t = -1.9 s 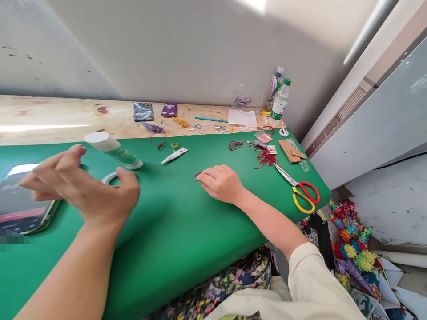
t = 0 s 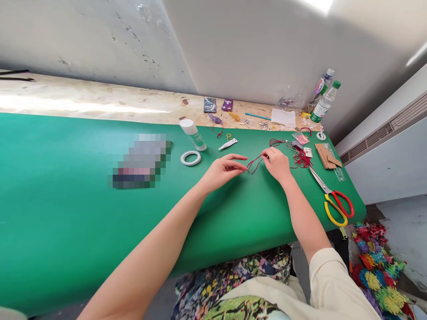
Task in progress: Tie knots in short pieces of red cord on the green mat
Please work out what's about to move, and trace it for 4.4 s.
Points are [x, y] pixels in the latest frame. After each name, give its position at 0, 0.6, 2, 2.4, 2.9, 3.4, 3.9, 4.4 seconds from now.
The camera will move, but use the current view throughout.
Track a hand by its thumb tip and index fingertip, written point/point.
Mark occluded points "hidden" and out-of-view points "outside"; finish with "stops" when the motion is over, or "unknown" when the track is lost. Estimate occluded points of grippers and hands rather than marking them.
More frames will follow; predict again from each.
left hand: [246, 171]/[247, 171] [243, 166]/[239, 159] [236, 143]/[231, 145] [243, 152]/[237, 149] [256, 162]/[256, 163] [247, 157]/[245, 154] stops
right hand: [263, 156]/[260, 157] [260, 159]/[258, 161] [258, 159]/[255, 161] [259, 156]/[258, 157] [256, 158]/[257, 157] [266, 153]/[266, 151] [266, 154]/[266, 148] [253, 159]/[254, 159]

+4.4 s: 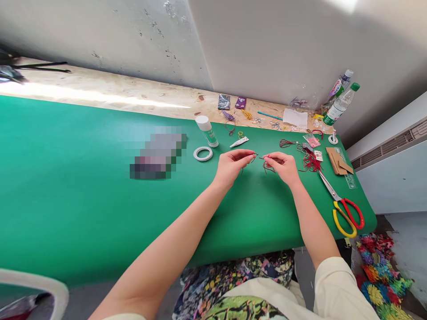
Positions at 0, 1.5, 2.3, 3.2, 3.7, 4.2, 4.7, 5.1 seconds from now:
left hand: [257, 156]/[255, 153] [260, 161]/[255, 151] [259, 163]/[256, 151] [260, 159]/[251, 149] [262, 160]/[251, 147] [266, 164]/[258, 151] [266, 166]/[261, 154] [267, 163]/[261, 149]
right hand: [264, 159]/[264, 159] [259, 162]/[258, 161] [264, 159]/[259, 159] [268, 155]/[270, 158] [263, 158]/[267, 160] [271, 153]/[275, 155] [272, 153]/[280, 148] [263, 159]/[268, 152]

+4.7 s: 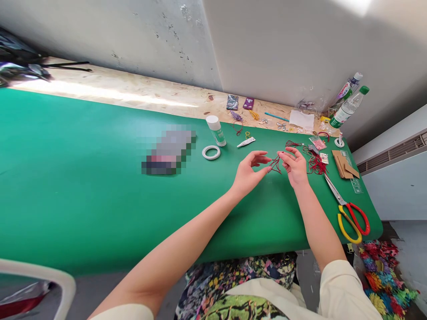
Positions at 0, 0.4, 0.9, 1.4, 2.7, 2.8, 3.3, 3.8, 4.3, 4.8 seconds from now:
short red cord bundle: [276, 164] [271, 169] [272, 168] [276, 166] [275, 165] [274, 166] [268, 168] [273, 164] [272, 168] [273, 168]
left hand: [272, 167]/[267, 155] [273, 164]/[267, 149] [274, 163]/[267, 150] [272, 165]/[274, 161] [262, 158]/[262, 151] [263, 158]/[263, 152] [268, 162]/[262, 152] [273, 163]/[264, 152] stops
right hand: [279, 154]/[286, 149] [270, 160]/[275, 153] [269, 160]/[271, 154] [273, 156]/[278, 152] [281, 154]/[286, 149] [276, 157]/[279, 152] [269, 163]/[267, 159] [274, 159]/[276, 154] stops

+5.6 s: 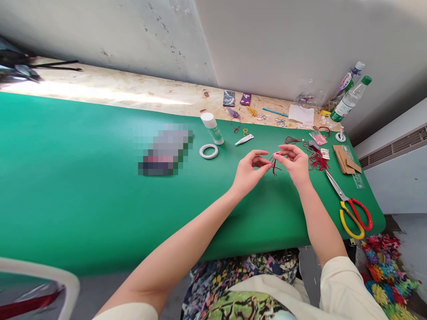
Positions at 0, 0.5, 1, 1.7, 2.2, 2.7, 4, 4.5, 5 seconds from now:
short red cord bundle: [274, 166] [287, 157] [280, 161] [272, 162] [272, 162] [274, 163] [284, 158] [281, 158] [272, 168]
left hand: [273, 165]/[268, 156] [271, 159]/[269, 159] [266, 152]/[260, 143] [269, 155]/[265, 147] [270, 157]/[268, 150] [272, 159]/[270, 150] [280, 167]/[282, 176] [278, 163]/[275, 154] [273, 163]/[274, 163]
right hand: [273, 155]/[278, 148] [293, 144]/[299, 140] [279, 151]/[285, 148] [273, 153]/[279, 151] [273, 153]/[279, 152] [275, 153]/[281, 148] [289, 146]/[294, 141] [281, 151]/[286, 145] [271, 156]/[275, 150]

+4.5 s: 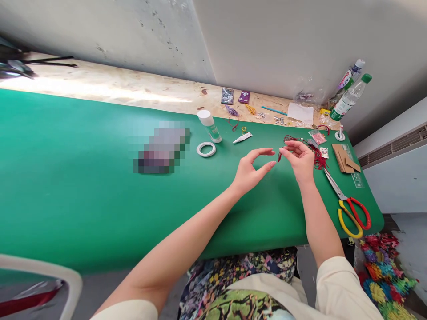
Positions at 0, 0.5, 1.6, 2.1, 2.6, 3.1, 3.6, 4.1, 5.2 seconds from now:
short red cord bundle: [280, 156] [270, 166] [271, 170] [269, 159] [256, 156] [255, 157] [255, 154] stops
left hand: [276, 162]/[274, 152] [271, 161]/[272, 161] [272, 161]/[273, 163] [270, 164]/[271, 167] [252, 165]/[253, 168] [255, 174]/[255, 177] [260, 171]/[258, 163] [262, 171]/[258, 168] [261, 164]/[259, 154]
right hand: [279, 149]/[284, 144] [269, 155]/[273, 149] [270, 157]/[271, 158] [269, 151]/[272, 153] [254, 149]/[255, 149] [254, 149]/[256, 142] [254, 149]/[256, 143] [259, 140]/[259, 141] [326, 158]/[325, 158]

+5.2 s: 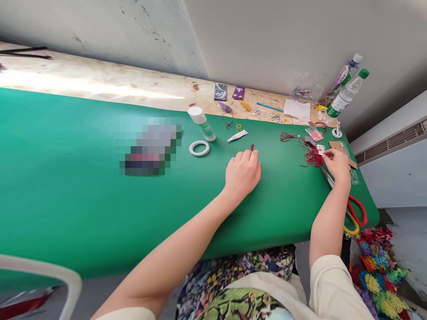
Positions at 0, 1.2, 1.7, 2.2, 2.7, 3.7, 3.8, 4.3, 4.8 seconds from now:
short red cord piece: [320, 156] [325, 151] [331, 148] [343, 144] [344, 142] [269, 165] [269, 165] [269, 161] [269, 161]
left hand: [257, 163]/[256, 153] [268, 170]/[267, 169] [267, 170]/[268, 170] [268, 170]/[267, 169] [267, 170]/[268, 170] [267, 163]/[271, 160] stops
right hand: [323, 156]/[322, 155] [330, 146]/[328, 148] [339, 143]/[338, 145] [351, 138]/[349, 144] [353, 137]/[348, 142] [267, 162]/[269, 163] [266, 163]/[267, 163] [312, 171]/[312, 172] [312, 166]/[311, 166]

